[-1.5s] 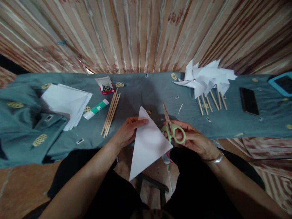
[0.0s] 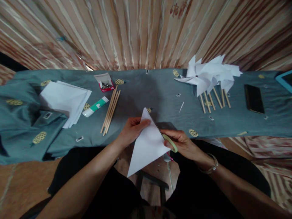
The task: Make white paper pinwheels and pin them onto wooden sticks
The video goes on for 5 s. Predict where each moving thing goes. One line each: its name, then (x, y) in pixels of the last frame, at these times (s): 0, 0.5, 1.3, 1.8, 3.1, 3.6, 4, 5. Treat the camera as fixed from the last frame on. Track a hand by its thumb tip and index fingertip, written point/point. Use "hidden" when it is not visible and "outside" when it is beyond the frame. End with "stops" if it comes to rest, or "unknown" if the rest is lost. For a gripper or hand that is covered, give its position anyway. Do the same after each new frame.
white square paper sheet: (147, 142) (147, 145) (149, 151) (149, 148) (132, 112) (141, 120) (141, 120) (146, 120)
scissors with light green handles: (165, 139) (165, 139) (165, 138) (170, 127) (189, 114) stops
left hand: (153, 122)/(151, 128) (155, 124)/(152, 131) (159, 127)/(155, 135) (157, 125)/(155, 130) (114, 105)/(118, 104) (126, 110)/(130, 107) (129, 109)/(132, 110) (136, 124)/(140, 115)
right hand: (160, 145)/(153, 133) (160, 144)/(152, 135) (160, 142)/(152, 134) (167, 131)/(161, 129) (155, 118)/(149, 116) (156, 128)/(146, 116) (148, 137)/(138, 131) (161, 129)/(152, 114)

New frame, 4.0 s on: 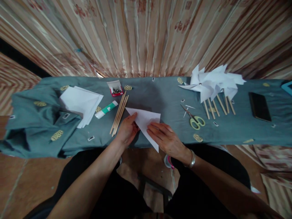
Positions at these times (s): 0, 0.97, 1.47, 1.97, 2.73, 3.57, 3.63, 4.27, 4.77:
left hand: (137, 113)/(140, 113) (143, 127)/(146, 118) (160, 139)/(145, 110) (137, 124)/(121, 106) (140, 139)/(146, 135) (152, 145)/(152, 129) (152, 145)/(151, 129) stops
right hand: (154, 139)/(145, 133) (166, 133)/(158, 118) (161, 122)/(157, 108) (150, 144)/(145, 126) (159, 136)/(153, 135) (155, 122)/(154, 116) (155, 122)/(154, 115) stops

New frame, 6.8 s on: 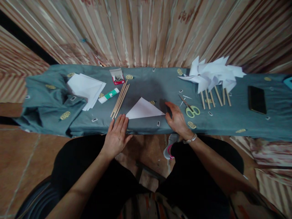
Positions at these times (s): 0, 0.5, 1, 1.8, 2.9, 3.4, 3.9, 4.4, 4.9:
white square paper sheet: (143, 109) (143, 109) (144, 104) (161, 99) (149, 96) (137, 80) (139, 77) (143, 79) (142, 79)
scissors with light green handles: (189, 108) (189, 108) (189, 108) (189, 108) (162, 110) (168, 102) (160, 108) stops
left hand: (132, 134)/(128, 117) (130, 135)/(125, 119) (130, 132)/(124, 115) (151, 100)/(149, 102) (139, 93)/(140, 93) (126, 82)/(126, 82) (129, 81)/(128, 82) (132, 83)/(131, 84) (131, 83)/(131, 83)
right hand: (167, 113)/(164, 103) (164, 106)/(160, 101) (159, 106)/(158, 106) (194, 102)/(193, 97) (165, 113)/(163, 109) (170, 106)/(165, 102) (159, 113)/(152, 110) stops

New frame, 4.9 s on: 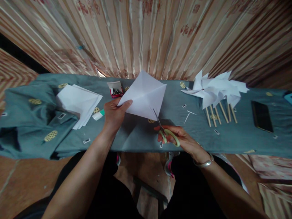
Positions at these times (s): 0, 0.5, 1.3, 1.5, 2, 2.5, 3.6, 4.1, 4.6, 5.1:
white square paper sheet: (144, 96) (145, 96) (143, 97) (143, 97) (145, 100) (145, 99) (150, 104) (151, 103) (148, 100) (152, 105)
left hand: (132, 101)/(131, 100) (132, 101)/(131, 100) (132, 101)/(130, 100) (131, 101)/(130, 99) (133, 104)/(133, 104) (133, 104)/(132, 103) (138, 108)/(137, 110) (139, 108)/(137, 110) (137, 107)/(136, 107) (141, 110)/(138, 113)

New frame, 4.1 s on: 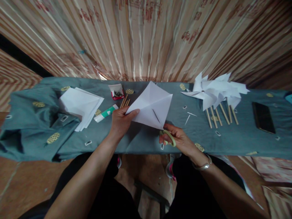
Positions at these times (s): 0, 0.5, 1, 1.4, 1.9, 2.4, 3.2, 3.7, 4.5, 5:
white square paper sheet: (151, 105) (149, 103) (153, 107) (154, 107) (154, 107) (153, 106) (153, 106) (143, 100) (165, 129) (159, 108)
scissors with light green handles: (164, 131) (164, 133) (165, 132) (165, 132) (164, 132) (164, 133) (163, 132) (171, 142) (188, 123) (177, 117)
left hand: (140, 110)/(138, 112) (138, 109)/(137, 109) (142, 112)/(139, 115) (142, 112)/(139, 115) (141, 111)/(139, 114) (141, 111)/(139, 113) (140, 110)/(139, 112) (132, 106)/(130, 105) (154, 119)/(152, 111) (170, 128)/(165, 118)
right hand: (162, 136)/(156, 130) (161, 137)/(155, 131) (160, 137)/(155, 132) (161, 136)/(155, 133) (158, 137)/(154, 132) (160, 136)/(155, 134) (158, 137)/(157, 136) (170, 152)/(164, 147) (178, 129)/(180, 120) (169, 117)/(174, 109)

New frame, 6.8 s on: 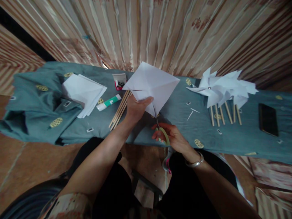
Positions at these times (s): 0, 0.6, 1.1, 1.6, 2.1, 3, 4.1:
left hand: (152, 99)/(149, 95) (152, 99)/(148, 94) (152, 98)/(148, 93) (151, 98)/(144, 93) (151, 97)/(144, 93) (151, 100)/(147, 100) (155, 105)/(152, 102)

